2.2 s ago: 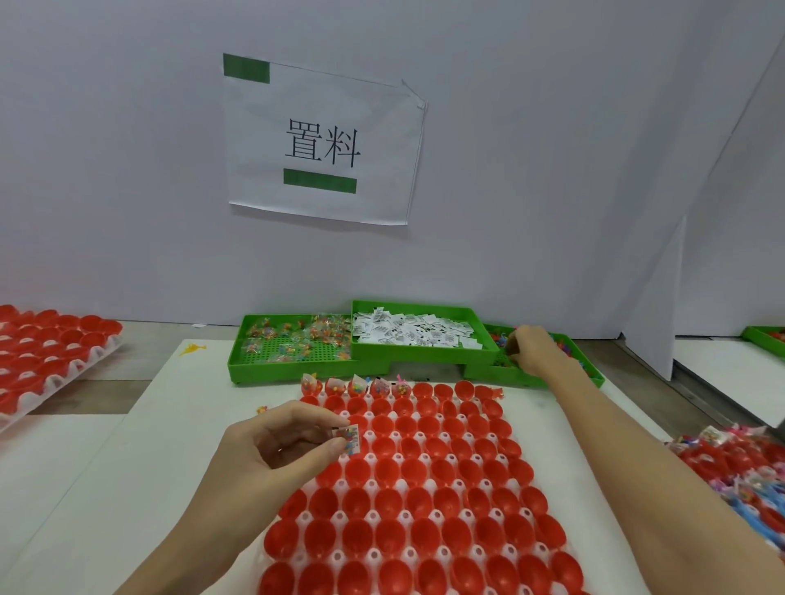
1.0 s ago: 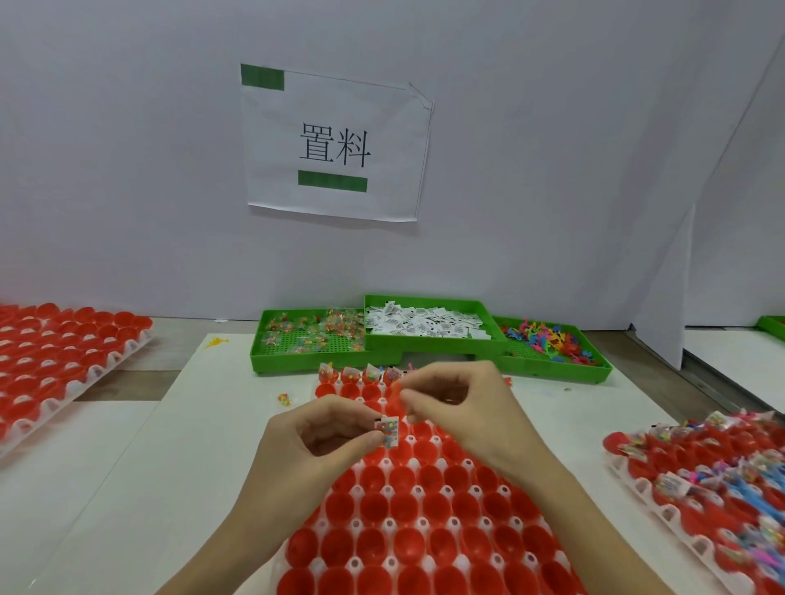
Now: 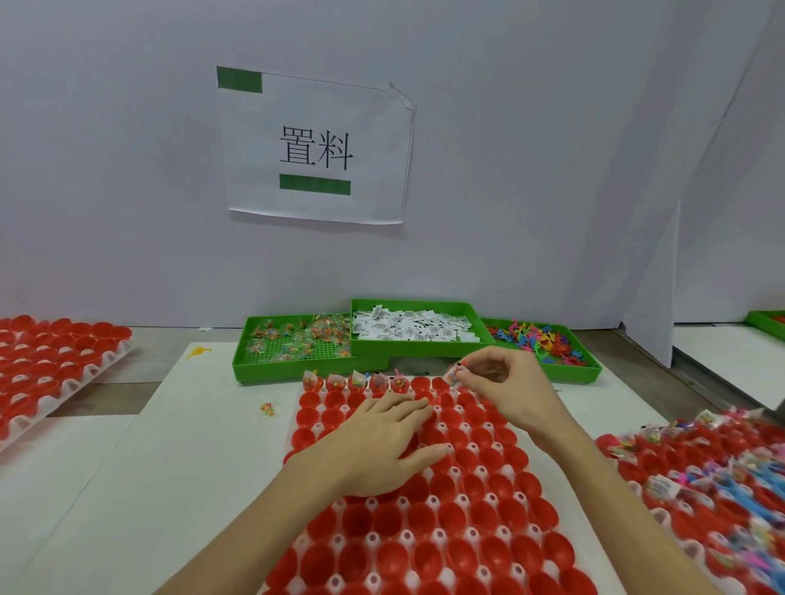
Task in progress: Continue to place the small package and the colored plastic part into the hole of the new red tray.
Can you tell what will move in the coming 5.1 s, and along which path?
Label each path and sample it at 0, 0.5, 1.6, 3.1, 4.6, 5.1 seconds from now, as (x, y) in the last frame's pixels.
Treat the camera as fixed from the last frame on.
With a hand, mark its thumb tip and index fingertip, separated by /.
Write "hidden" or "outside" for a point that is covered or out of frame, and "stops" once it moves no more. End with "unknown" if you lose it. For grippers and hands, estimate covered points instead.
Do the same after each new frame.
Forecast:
small clear package with white slip: (453, 374) (421, 382) stops
small clear package: hidden hidden hidden (280, 339) (310, 412) (312, 415)
left hand: (446, 446)/(435, 401) (443, 446)/(432, 405) (440, 427)/(439, 403) (284, 346)/(285, 343) (309, 413)/(314, 407) (314, 415)/(318, 409)
right hand: (455, 374)/(458, 371) (419, 381)/(420, 377) (449, 350)/(439, 360) (472, 346)/(460, 347) (418, 338)/(423, 337) (415, 321)/(420, 321)

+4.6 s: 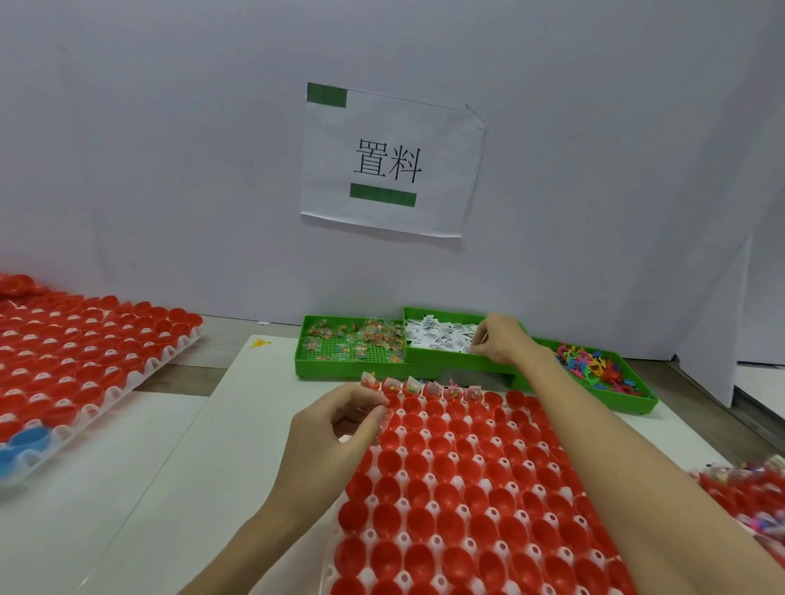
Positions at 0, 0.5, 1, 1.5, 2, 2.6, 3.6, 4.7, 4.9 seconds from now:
small clear package: (381, 411) (383, 414) (407, 422) (427, 433) (433, 421) (419, 431) (412, 432) (490, 456) (531, 414)
folded white paper slip: hidden (472, 332) (440, 431) (435, 431) (436, 417) (423, 430) (415, 431) (489, 450) (533, 412)
left hand: (379, 412)/(387, 407) (384, 415)/(390, 409) (403, 418)/(405, 405) (434, 431)/(432, 428) (432, 422)/(431, 417) (424, 428)/(420, 418) (415, 431)/(415, 411) (487, 454)/(485, 428) (510, 417)/(512, 409)
right hand: (470, 350)/(475, 350) (471, 334)/(476, 335) (425, 436)/(437, 432) (432, 439)/(433, 427) (442, 421)/(447, 422) (492, 373)/(490, 378) (567, 356)/(566, 357) (487, 450)/(483, 438) (528, 409)/(528, 403)

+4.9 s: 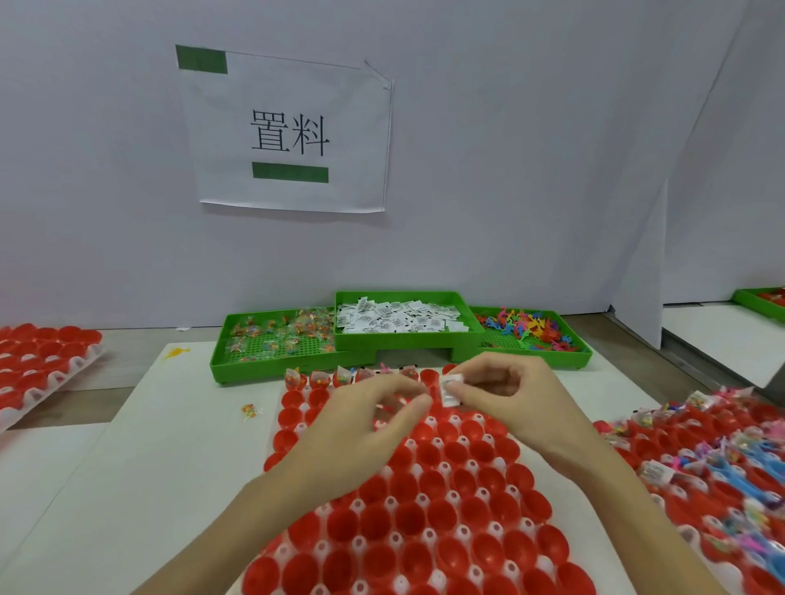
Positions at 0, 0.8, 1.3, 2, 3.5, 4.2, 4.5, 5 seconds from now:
small clear package: (450, 391) (436, 363) (433, 365) (437, 373) (429, 373) stops
folded white paper slip: (451, 389) (441, 360) (453, 358) (441, 373) (429, 370) stops
left hand: (427, 398)/(433, 388) (429, 355)/(431, 345) (422, 362)/(419, 354) (434, 366)/(432, 362) (452, 443)/(444, 400) (453, 443)/(445, 398) (455, 431)/(450, 399) (373, 334)/(382, 339)
right hand: (446, 387)/(447, 380) (440, 356)/(434, 356) (451, 352)/(436, 360) (448, 368)/(436, 368) (424, 376)/(425, 366) (425, 373)/(422, 360) (441, 320)/(436, 326) (473, 349)/(459, 355)

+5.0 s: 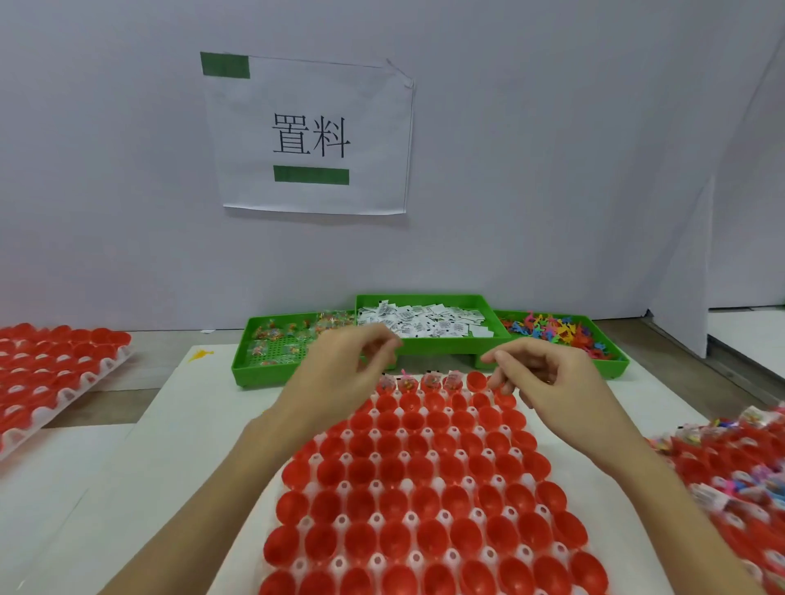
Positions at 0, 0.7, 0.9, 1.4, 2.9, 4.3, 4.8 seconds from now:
small clear package: hidden hidden (306, 347) (290, 332) (282, 416) (335, 402) (362, 427)
folded white paper slip: hidden hidden hidden hidden (386, 333) (373, 396) (364, 422)
left hand: (394, 340)/(402, 345) (313, 354)/(315, 352) (304, 351)/(308, 350) (285, 333)/(289, 332) (268, 407)/(287, 404) (332, 418)/(328, 381) (372, 437)/(362, 413)
right hand: (500, 358)/(484, 363) (491, 363)/(478, 374) (490, 365)/(477, 376) (492, 366)/(478, 378) (382, 335)/(393, 329) (384, 386)/(377, 383) (379, 417)/(380, 421)

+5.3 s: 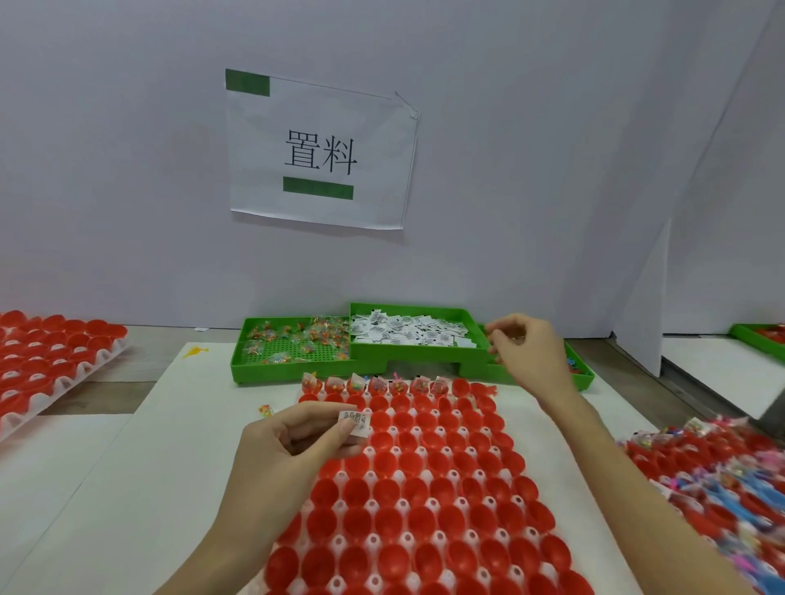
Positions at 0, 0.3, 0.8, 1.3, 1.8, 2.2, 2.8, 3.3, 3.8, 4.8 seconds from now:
small clear package: (353, 428) (341, 423) (348, 427) (347, 429) (371, 441) (376, 447) (386, 445) (387, 436) (474, 377) (460, 385)
folded white paper slip: (356, 423) (343, 419) (351, 423) (350, 425) (371, 435) (376, 442) (386, 443) (387, 432) (475, 374) (460, 382)
small green plastic part: hidden hidden (518, 354) (462, 350) (374, 441) (378, 443) (391, 439) hidden hidden hidden
left hand: (353, 425)/(359, 409) (342, 415)/(345, 389) (350, 423)/(354, 405) (350, 423)/(343, 417) (367, 437)/(367, 430) (376, 450)/(373, 436) (385, 440)/(378, 423) (380, 443)/(384, 424) (475, 412)/(472, 389) (486, 431)/(464, 406)
right hand: (497, 334)/(482, 331) (541, 356)/(523, 342) (529, 358)/(529, 360) (466, 348)/(463, 344) (384, 437)/(381, 426) (387, 443)/(385, 427) (383, 455)/(382, 435) (389, 442)/(381, 424) (473, 381)/(476, 372) (459, 380)/(465, 380)

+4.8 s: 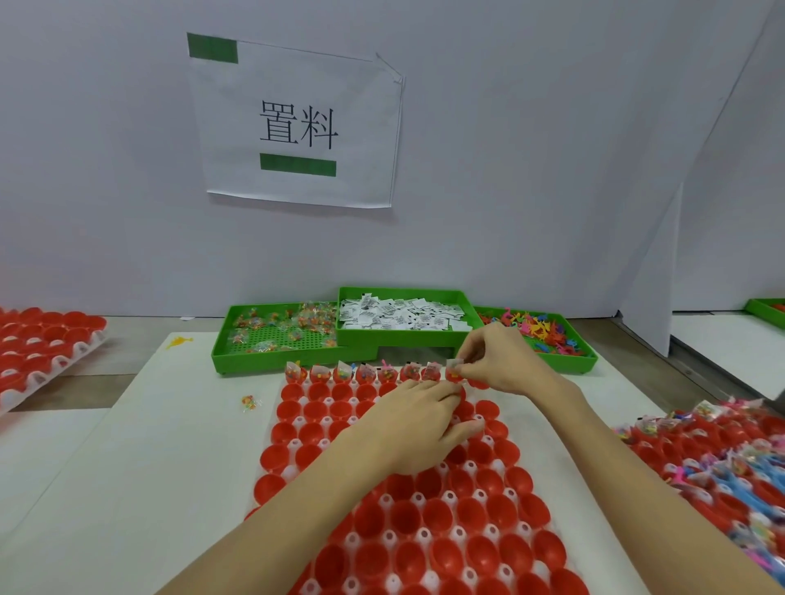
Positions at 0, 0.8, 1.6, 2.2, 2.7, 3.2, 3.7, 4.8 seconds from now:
small clear package with orange contents: hidden hidden (267, 335) (257, 316) (279, 419) (288, 424) (295, 424) (351, 456)
folded white paper slip: hidden hidden hidden hidden hidden hidden (403, 306) (347, 447)
left hand: (478, 420)/(456, 393) (477, 419)/(454, 393) (264, 336)/(264, 330) (253, 313)/(245, 315) (266, 414)/(287, 405) (278, 424)/(294, 413) (287, 422)/(297, 411) (345, 468)/(336, 434)
right hand: (451, 366)/(458, 366) (448, 369)/(452, 368) (515, 325)/(531, 365) (504, 331)/(519, 368) (435, 319)/(422, 328) (387, 317)/(404, 318) (399, 305)/(407, 310) (360, 457)/(343, 451)

